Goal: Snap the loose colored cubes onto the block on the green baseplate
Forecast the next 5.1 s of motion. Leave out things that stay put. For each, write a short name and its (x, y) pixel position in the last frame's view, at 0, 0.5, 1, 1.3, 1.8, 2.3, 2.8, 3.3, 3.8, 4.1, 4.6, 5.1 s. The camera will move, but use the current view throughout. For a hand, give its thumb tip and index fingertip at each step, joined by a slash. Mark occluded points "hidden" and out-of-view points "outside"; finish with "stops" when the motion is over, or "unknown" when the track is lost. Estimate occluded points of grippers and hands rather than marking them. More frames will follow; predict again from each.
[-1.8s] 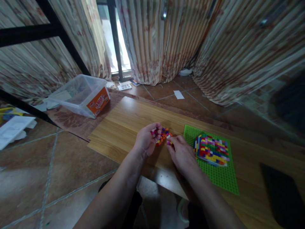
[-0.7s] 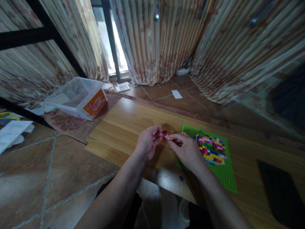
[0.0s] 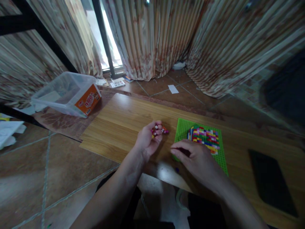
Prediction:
handful of small colored cubes: (155, 132) (166, 137) (181, 140) (183, 141) (185, 141) (185, 142) (185, 142) (186, 139) (185, 143) (185, 143) (179, 138) (182, 140)
dark purple cube: (177, 170) (200, 158) (223, 147) (220, 146) (218, 146) (217, 145) (218, 146) hidden hidden hidden hidden hidden
pale pink cube: hidden hidden hidden hidden hidden hidden hidden hidden (189, 144) (191, 143) (230, 144) (219, 148)
left hand: (157, 123)/(159, 123) (170, 123)/(174, 127) (187, 131)/(188, 133) (190, 132)/(191, 134) (192, 133)/(192, 135) (191, 133)/(194, 136) (190, 134)/(193, 136) (188, 130)/(196, 131) (187, 132)/(197, 134) (190, 134)/(198, 134) (184, 132)/(189, 131) (188, 134)/(191, 132)
right hand: (173, 149)/(170, 152) (179, 171)/(176, 172) (228, 151)/(219, 149) (224, 151)/(216, 148) (219, 146)/(216, 150) (218, 147)/(218, 148) (218, 146)/(220, 147) (225, 144)/(220, 144) (198, 142)/(191, 138) (199, 142)/(192, 140) (228, 145)/(227, 146) (218, 149)/(217, 150)

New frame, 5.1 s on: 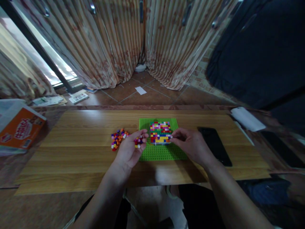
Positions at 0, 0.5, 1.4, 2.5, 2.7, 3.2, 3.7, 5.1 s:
left hand: (143, 133)/(146, 131) (143, 133)/(145, 131) (147, 127)/(154, 139) (141, 128)/(147, 133) (143, 128)/(149, 133) (144, 129)/(150, 134) (146, 128)/(152, 135) (149, 134)/(150, 135)
right hand: (170, 138)/(171, 139) (173, 135)/(174, 137) (172, 130)/(173, 135) (174, 141)/(174, 143) (171, 142)/(171, 143) (171, 139)/(172, 141) (171, 137)/(173, 140) (175, 134)/(172, 135)

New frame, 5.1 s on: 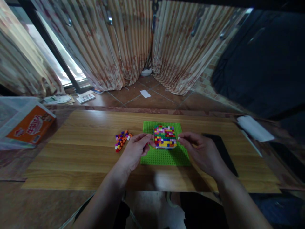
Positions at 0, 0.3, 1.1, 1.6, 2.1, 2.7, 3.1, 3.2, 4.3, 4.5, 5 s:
white cube: hidden hidden hidden (145, 146) (146, 147) (148, 147) (150, 148) (150, 148) (171, 143) stops
left hand: (154, 137)/(154, 139) (154, 136)/(154, 137) (153, 135)/(154, 137) (142, 130)/(152, 133) (141, 127)/(154, 131) (143, 126)/(156, 132) (142, 127)/(156, 131) (143, 126)/(157, 131) (147, 134)/(149, 135) stops
right hand: (180, 139)/(177, 139) (175, 146)/(172, 146) (174, 144)/(174, 146) (176, 142)/(176, 142) (146, 149)/(144, 148) (149, 148)/(145, 148) (151, 148)/(143, 150) (151, 148)/(144, 150) (172, 144)/(171, 145) stops

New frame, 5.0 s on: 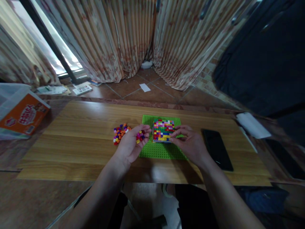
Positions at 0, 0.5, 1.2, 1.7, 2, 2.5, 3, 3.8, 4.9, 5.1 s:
handful of small colored cubes: (140, 136) (144, 136) (145, 137) (138, 138) (138, 138) (138, 138) (142, 138) (143, 138) (147, 144) hidden
purple cube: hidden (149, 136) (156, 134) (167, 138) (167, 138) (167, 138) hidden hidden hidden hidden
red cube: hidden hidden hidden hidden hidden hidden (144, 141) (158, 132) (158, 135) (156, 135)
yellow cube: hidden (145, 131) (146, 132) (139, 134) (139, 134) (139, 133) (144, 133) (146, 134) hidden hidden
left hand: (144, 126)/(148, 128) (138, 118)/(154, 123) (139, 119)/(154, 124) (143, 128)/(146, 129) (144, 128)/(146, 129) (144, 128)/(146, 128) (138, 120)/(153, 125) (139, 121)/(153, 125) (158, 134)/(157, 141) (157, 134)/(155, 139)
right hand: (170, 138)/(170, 138) (171, 132)/(170, 133) (159, 135)/(154, 134) (170, 138)/(167, 139) (170, 139)/(167, 140) (169, 138)/(168, 142) (168, 137)/(166, 140) (161, 134)/(157, 133) (162, 137)/(157, 134) (159, 138)/(154, 134)

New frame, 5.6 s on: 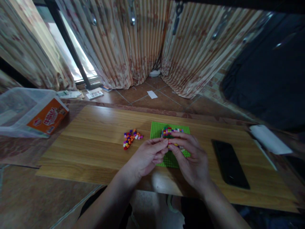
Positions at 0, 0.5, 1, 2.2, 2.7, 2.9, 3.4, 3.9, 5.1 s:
handful of small colored cubes: hidden hidden hidden (157, 150) (151, 148) (143, 143) (144, 143) (144, 144) (154, 149)
red cube: (169, 142) (175, 146) (175, 146) hidden hidden hidden hidden hidden hidden
yellow cube: hidden hidden hidden (162, 147) (171, 140) (177, 142) (173, 146) (174, 147) hidden
left hand: (170, 142)/(168, 147) (155, 133)/(157, 136) (156, 134)/(158, 136) (154, 131)/(167, 136) (152, 131)/(162, 136) (144, 130)/(150, 132) (146, 130)/(152, 132) (145, 130)/(152, 133) (150, 128)/(168, 133)
right hand: (172, 146)/(168, 143) (178, 146)/(176, 147) (177, 145)/(176, 148) (165, 149)/(160, 145) (173, 143)/(167, 140) (179, 143)/(176, 141) (175, 146)/(172, 148) (175, 146)/(174, 150) (161, 149)/(157, 147)

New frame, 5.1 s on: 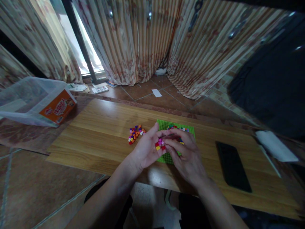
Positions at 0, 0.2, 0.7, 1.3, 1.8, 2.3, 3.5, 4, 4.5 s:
handful of small colored cubes: (160, 145) (161, 146) (161, 146) hidden hidden hidden (153, 140) (159, 143) (156, 143)
light pink cube: (161, 141) (161, 141) (166, 142) (170, 138) (172, 140) (179, 141) hidden hidden hidden
magenta cube: hidden hidden hidden hidden hidden hidden hidden (162, 140) (172, 140)
left hand: (158, 124)/(175, 131) (159, 126)/(174, 129) (161, 127)/(173, 132) (173, 136)/(171, 142) (175, 137)/(171, 146) (168, 134)/(167, 140) (155, 125)/(163, 131) (155, 122)/(172, 130) (156, 123)/(168, 130)
right hand: (167, 145)/(163, 143) (166, 146)/(163, 143) (168, 143)/(166, 142) (173, 142)/(170, 137) (174, 143)/(171, 142) (181, 141)/(179, 142) (179, 143)/(177, 146) (166, 148)/(162, 145) (175, 142)/(172, 141)

